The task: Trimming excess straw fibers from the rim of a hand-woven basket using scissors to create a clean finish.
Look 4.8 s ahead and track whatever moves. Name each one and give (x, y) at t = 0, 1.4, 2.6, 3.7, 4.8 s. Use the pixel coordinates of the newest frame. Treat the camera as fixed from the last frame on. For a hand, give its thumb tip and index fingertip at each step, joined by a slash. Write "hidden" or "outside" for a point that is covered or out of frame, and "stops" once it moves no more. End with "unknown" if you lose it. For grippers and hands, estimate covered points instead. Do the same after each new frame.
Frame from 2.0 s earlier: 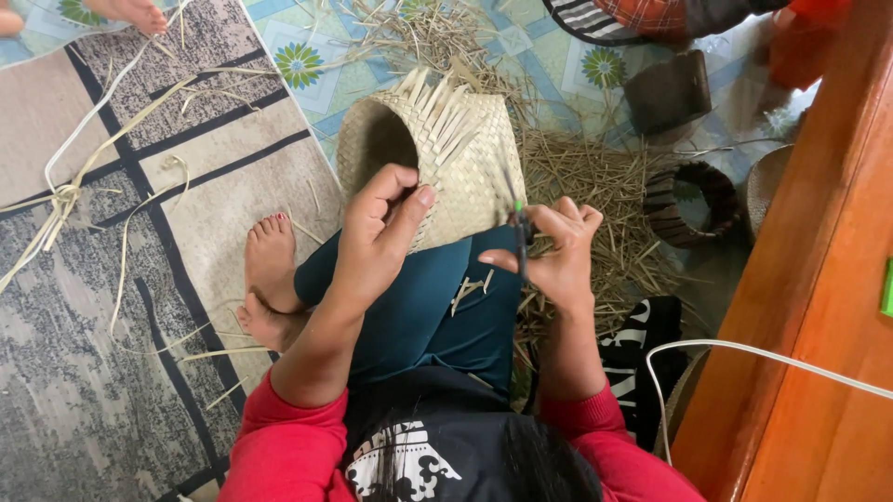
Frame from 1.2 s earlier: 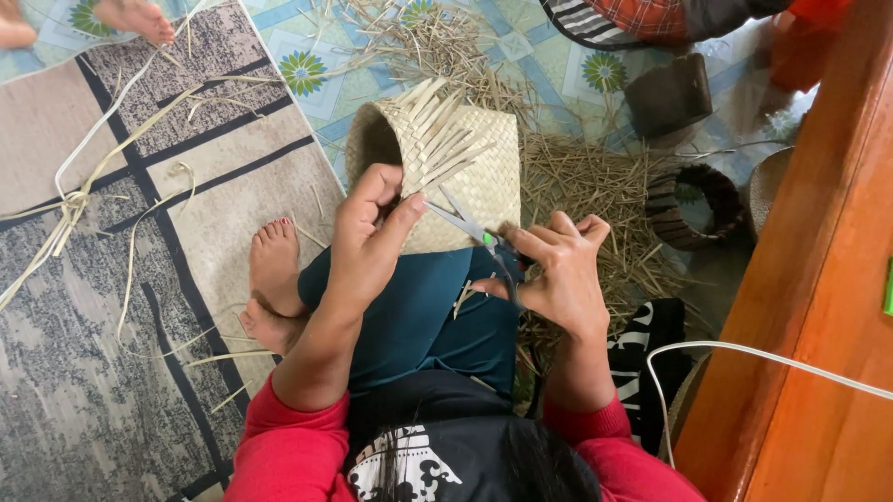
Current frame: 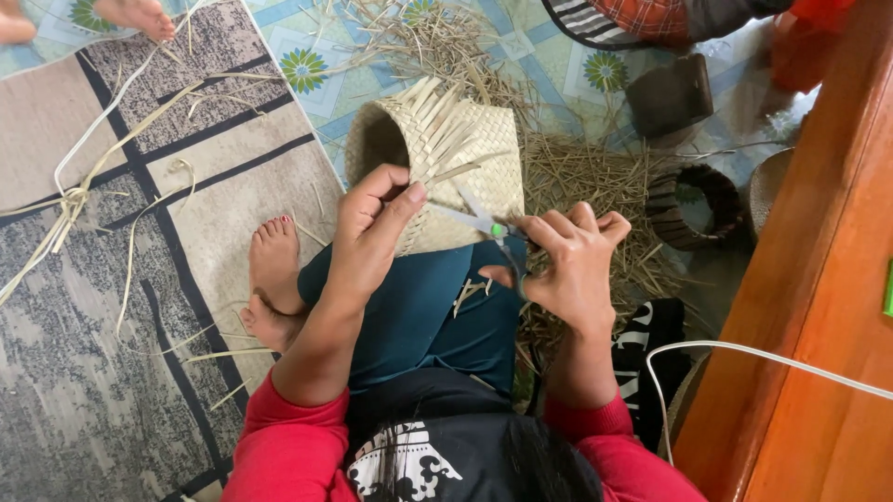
left hand: (413, 186)/(421, 201) (418, 200)/(441, 215) (459, 194)/(474, 218) (404, 188)/(431, 184) (425, 198)/(443, 212)
right hand: (473, 270)/(511, 225) (458, 275)/(503, 242) (454, 267)/(515, 260) (485, 299)/(526, 260) (462, 264)/(511, 235)

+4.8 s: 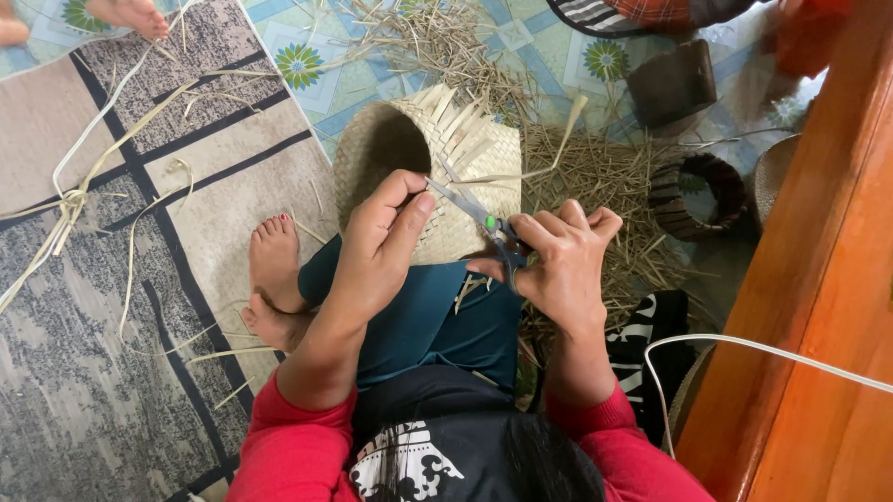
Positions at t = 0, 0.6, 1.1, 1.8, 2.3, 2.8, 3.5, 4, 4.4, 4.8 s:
woven straw basket: (430, 173) (431, 176) (434, 173) (419, 181) (419, 183) (417, 191) (425, 191) stops
black-handled scissors with green pivot: (491, 226) (488, 223) (486, 222) (488, 242) (483, 250) (485, 248) (511, 245) (512, 239) (503, 241) (498, 248)
left hand: (421, 196)/(440, 209) (437, 206)/(458, 216) (421, 194)/(442, 200) (402, 184)/(410, 188) (410, 194)/(412, 205) (410, 198)/(410, 207) (418, 198)/(421, 217) (426, 200)/(429, 220) (425, 202)/(424, 218) (412, 195)/(420, 223)
right hand: (460, 262)/(510, 231) (449, 259)/(511, 248) (450, 266)/(502, 249) (466, 301)/(508, 257) (455, 305)/(498, 266) (461, 294)/(500, 259) (488, 300)/(523, 258) (488, 289)/(523, 257) (480, 290)/(518, 253) (472, 290)/(510, 255)

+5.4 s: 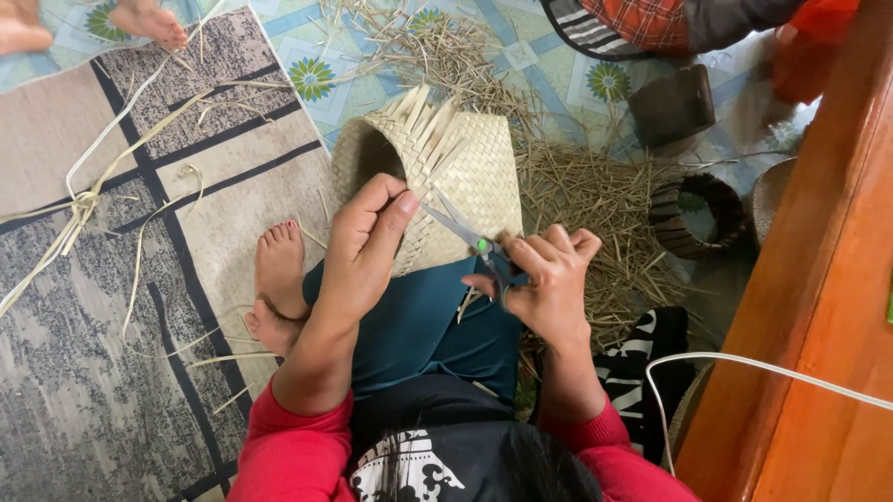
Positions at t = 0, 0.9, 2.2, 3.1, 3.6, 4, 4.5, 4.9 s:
black-handled scissors with green pivot: (484, 247) (484, 243) (482, 244) (517, 242) (504, 244) (493, 242) stops
left hand: (408, 193)/(417, 227) (419, 205)/(421, 239) (424, 206)/(425, 240) (418, 207)/(424, 221) (414, 202)/(428, 220) (427, 213)/(440, 233) (434, 218)/(438, 244) (434, 217)/(441, 247)
right hand: (454, 278)/(499, 253) (448, 272)/(496, 248) (451, 275)/(498, 255) (495, 302)/(538, 262) (475, 294)/(516, 246) (460, 286)/(509, 244) (454, 286)/(502, 245) (453, 280)/(503, 250)

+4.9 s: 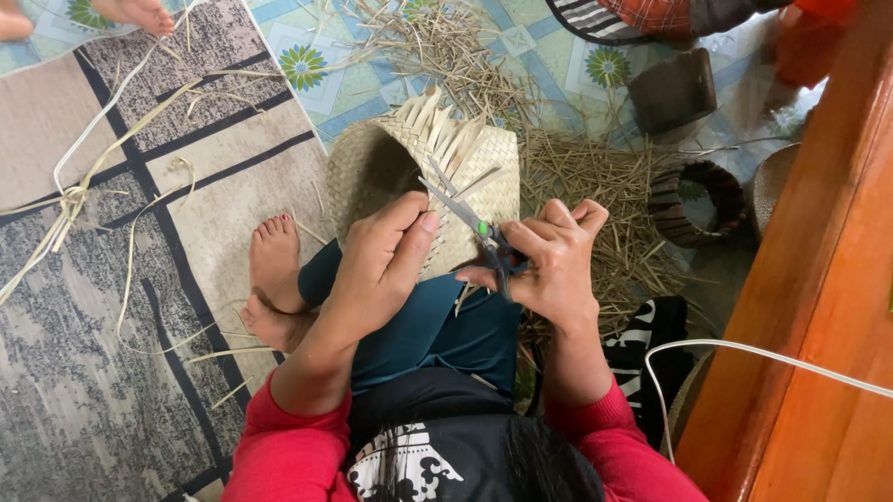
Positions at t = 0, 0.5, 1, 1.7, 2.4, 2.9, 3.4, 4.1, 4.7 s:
woven straw basket: (423, 188) (427, 185) (451, 189) (446, 180) (437, 157) (457, 160) (446, 160) (458, 185) (489, 184)
black-handled scissors with green pivot: (484, 231) (479, 228) (590, 196) (554, 214) (503, 229) (485, 234) (574, 210) (620, 201) (678, 201)
left hand: (428, 212)/(435, 242) (426, 206)/(427, 245) (426, 209)/(449, 228) (392, 171)/(409, 184) (424, 188)/(439, 203) (420, 182)/(435, 173) (378, 155)/(388, 136) (393, 283)/(402, 215) (449, 300)/(447, 297)
right hand: (449, 276)/(499, 244) (444, 268)/(497, 241) (530, 232)/(552, 172) (474, 243)/(518, 190) (479, 285)/(515, 240) (466, 279)/(504, 236) (518, 232)/(548, 208) (561, 238)/(574, 170) (650, 264)/(615, 156)

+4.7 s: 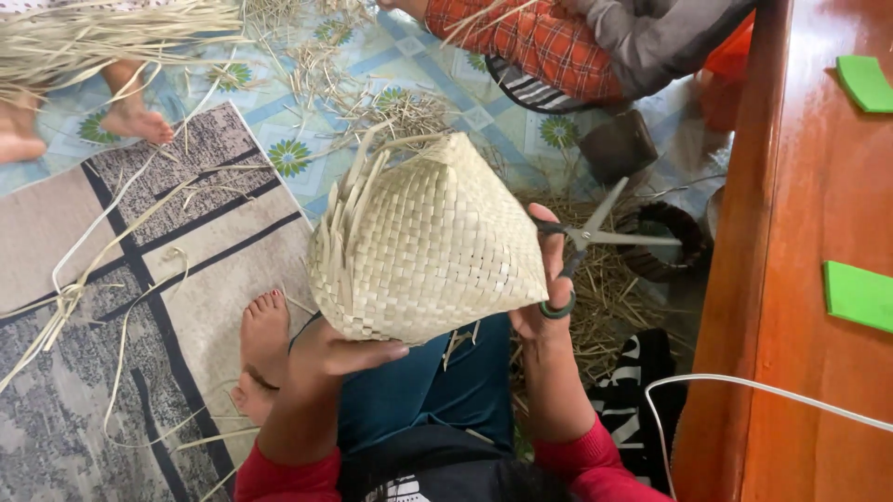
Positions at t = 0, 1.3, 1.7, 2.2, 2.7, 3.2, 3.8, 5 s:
woven straw basket: (426, 240) (363, 208) (384, 221) (371, 227) (377, 225) (378, 216) (369, 224) (357, 228)
black-handled scissors with green pivot: (582, 238) (458, 297) (453, 296) (437, 287) (431, 287) (426, 283) (425, 284) (453, 274)
left hand: (404, 348)/(400, 345) (384, 298)/(390, 254) (374, 264)/(386, 273) (357, 256)/(364, 209) (365, 254)/(361, 286) (343, 236)/(355, 269) (361, 259)/(363, 290) (347, 251)/(365, 274)
right hand: (563, 294)/(531, 206) (461, 377)/(446, 335) (434, 347)/(437, 305) (418, 352)/(453, 301) (411, 342)/(442, 285) (412, 321)/(437, 274) (400, 320)/(440, 297) (425, 323)/(453, 290)

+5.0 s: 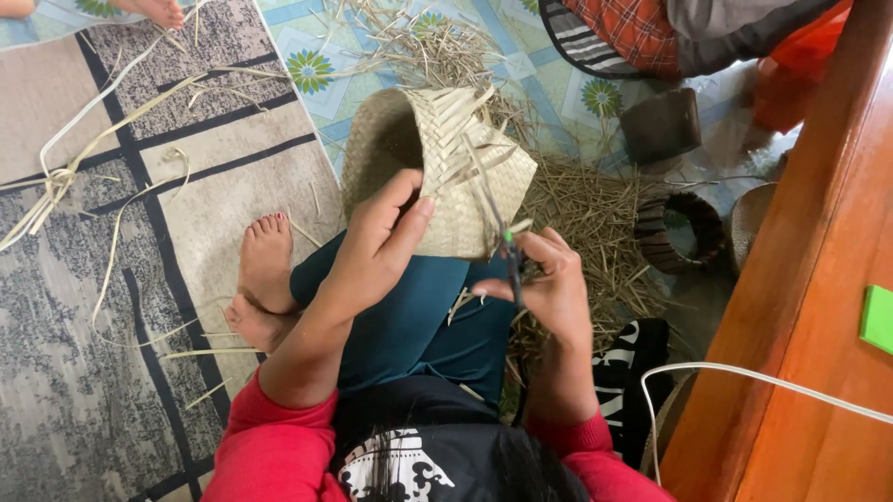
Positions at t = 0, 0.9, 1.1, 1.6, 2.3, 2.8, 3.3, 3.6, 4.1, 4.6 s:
woven straw basket: (437, 170) (447, 173) (447, 173) (451, 176) (446, 175) (442, 174) (449, 171) stops
black-handled scissors with green pivot: (508, 240) (504, 244) (499, 243) (491, 240) (492, 239) (490, 232) (527, 235) (506, 243) (498, 247) (491, 242)
left hand: (423, 195)/(434, 224) (425, 189)/(437, 220) (434, 193)/(443, 223) (453, 214)/(455, 229) (449, 219)/(453, 249) (444, 214)/(457, 239) (419, 187)/(435, 212) (431, 188)/(434, 219) (431, 189)/(433, 219) (439, 202)/(440, 228)
right hand: (469, 286)/(504, 256) (469, 288)/(510, 247) (467, 287)/(507, 243) (458, 285)/(498, 250) (456, 269)/(500, 237) (456, 254)/(499, 240) (502, 286)/(541, 259) (482, 295)/(524, 267) (472, 291)/(507, 253) (463, 281)/(503, 250)

